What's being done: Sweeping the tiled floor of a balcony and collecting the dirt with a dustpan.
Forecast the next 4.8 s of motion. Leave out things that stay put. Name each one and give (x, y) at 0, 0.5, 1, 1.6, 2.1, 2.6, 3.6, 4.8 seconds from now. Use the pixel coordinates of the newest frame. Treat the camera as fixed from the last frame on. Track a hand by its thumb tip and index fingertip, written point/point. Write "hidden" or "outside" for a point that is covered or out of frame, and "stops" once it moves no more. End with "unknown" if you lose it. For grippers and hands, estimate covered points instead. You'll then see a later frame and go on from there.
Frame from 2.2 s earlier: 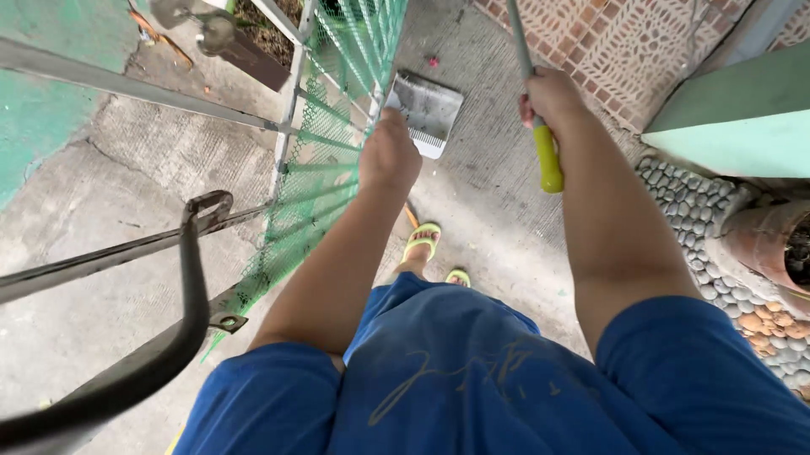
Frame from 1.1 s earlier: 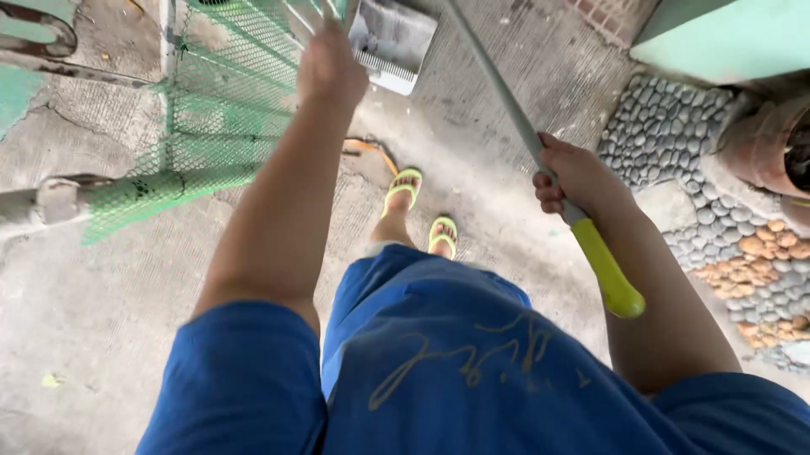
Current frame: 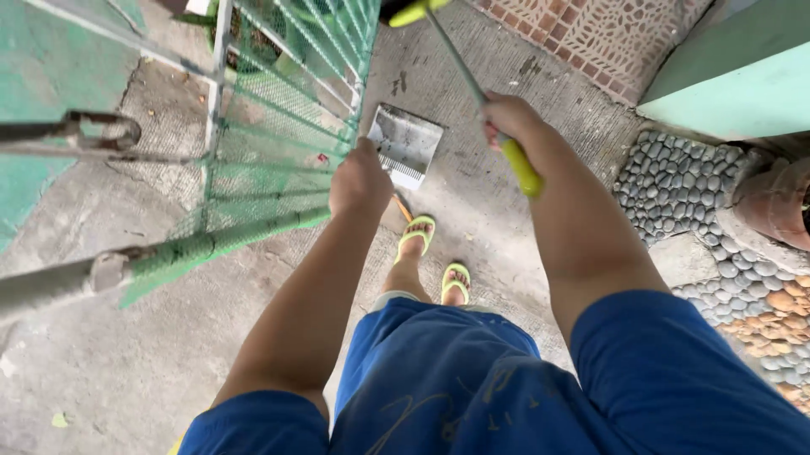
broom with gray pole and yellow-green head and grip: (463, 70) (604, 201) (615, 221) (515, 33) (660, 157) (747, 349) (643, 366) (582, 339)
white long-handled dustpan: (405, 144) (481, 157) (533, 187) (512, 149) (554, 195) (624, 293) (576, 334) (466, 345)
left hand: (377, 166)/(367, 152) (447, 196)/(443, 179) (490, 206)/(488, 174) (514, 180)/(512, 165) (522, 191)/(523, 178) (577, 306)/(579, 278) (548, 347)/(548, 332) (424, 360)/(413, 335)
right hand: (482, 111)/(476, 94) (645, 257)/(635, 238) (644, 256)/(644, 258) (510, 75)/(510, 73) (655, 192)/(657, 203) (766, 409)/(752, 380) (619, 405)/(626, 379) (580, 360)/(571, 364)

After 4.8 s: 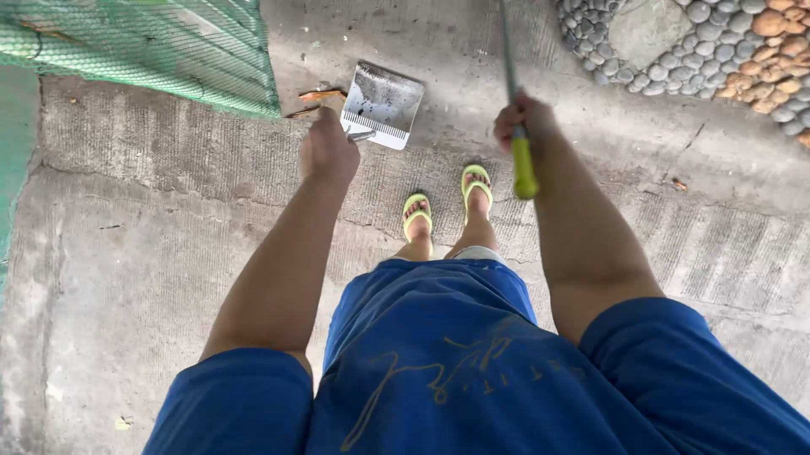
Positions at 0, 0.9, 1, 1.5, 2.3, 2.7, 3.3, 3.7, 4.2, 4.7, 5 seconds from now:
broom with gray pole and yellow-green head and grip: (509, 63) (446, 92) (446, 99) (386, 31) (132, 192) (175, 153) (241, 134) (309, 68) outside outside outside
white long-handled dustpan: (382, 105) (368, 100) (369, 107) (328, 121) (184, 252) (120, 234) (138, 215) (135, 171) outside outside outside
white metal gate with green mesh: (158, 44) (158, 44) (158, 44) (158, 44) outside (215, 59) outside outside outside outside outside
left hand: (345, 137)/(322, 111) (344, 145)/(325, 134) (341, 146)/(326, 134) (308, 167)/(294, 160) (144, 263)/(138, 247) (82, 248)/(63, 221) (86, 212)/(70, 185) (90, 175)/(81, 152) (99, 4)/outside outside outside
right hand: (517, 91)/(509, 100) (463, 136)/(456, 129) (493, 117)/(488, 108) (395, 50)/(392, 46) (37, 154)/(53, 148) (41, 67)/(32, 44) (132, 41)/outside outside outside outside outside

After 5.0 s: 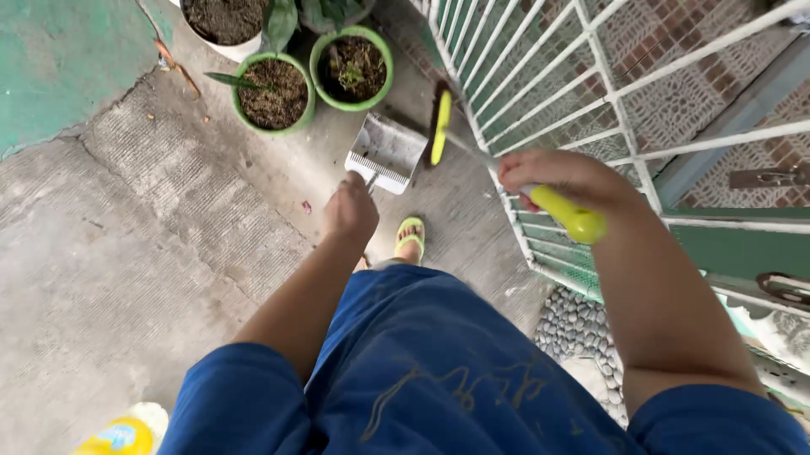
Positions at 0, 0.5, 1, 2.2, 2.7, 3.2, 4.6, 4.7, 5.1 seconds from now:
broom with gray pole and yellow-green head and grip: (481, 154) (488, 99) (424, 78) (460, 192) (406, 275) (360, 335) outside outside outside
white long-handled dustpan: (386, 153) (429, 115) (419, 102) (380, 148) (338, 244) (320, 284) outside outside outside
left hand: (367, 195)/(355, 183) (395, 120)/(402, 134) (420, 126)/(407, 122) (418, 110)/(403, 101) (315, 233)/(312, 211) (294, 258)/(296, 258) outside outside outside
right hand: (506, 176)/(503, 181) (505, 146)/(504, 125) (435, 134)/(437, 113) (490, 230)/(489, 208) (410, 312)/(411, 294) (388, 372)/(388, 386) (25, 358)/(19, 345) (21, 332)/(18, 320) outside

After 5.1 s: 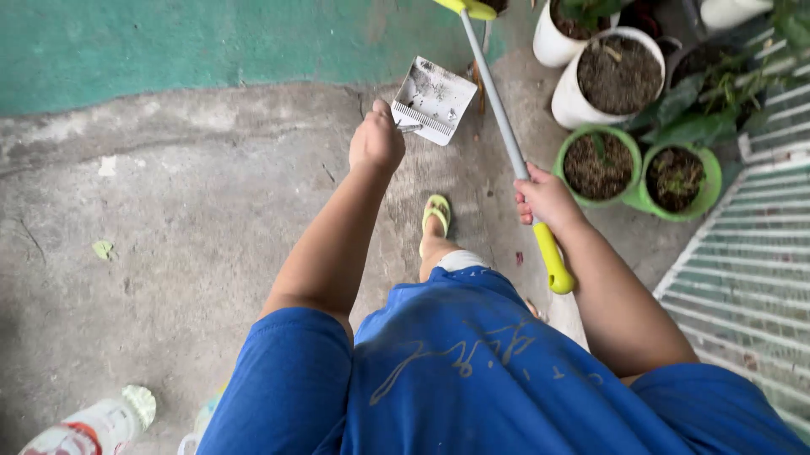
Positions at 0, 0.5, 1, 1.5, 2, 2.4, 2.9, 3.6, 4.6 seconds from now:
broom with gray pole and yellow-green head and grip: (500, 116) outside outside outside outside outside outside outside outside
white long-handled dustpan: (433, 100) outside outside outside outside outside outside outside outside
left hand: (390, 126)/(383, 119) outside outside outside outside outside outside outside outside
right hand: (512, 186)/(509, 175) outside outside outside outside outside outside outside (515, 2)/outside

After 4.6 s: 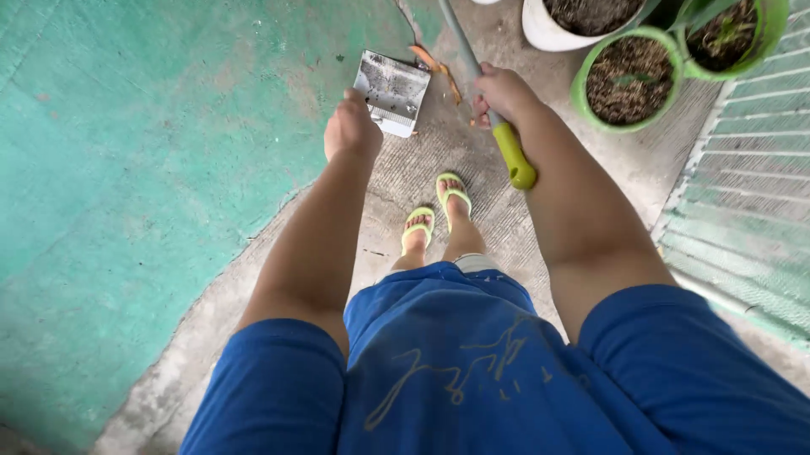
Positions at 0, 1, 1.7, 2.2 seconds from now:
broom with gray pole and yellow-green head and grip: (468, 57) (507, 164) (498, 159) (548, 188)
white long-handled dustpan: (391, 94) (398, 124) (412, 149) (420, 158)
left hand: (363, 119)/(358, 106) (357, 150)/(352, 133) (372, 158)/(369, 144) (384, 179)/(383, 157)
right hand: (477, 93)/(479, 68) (534, 220)/(531, 195) (501, 207)/(499, 197) (548, 225)/(541, 212)

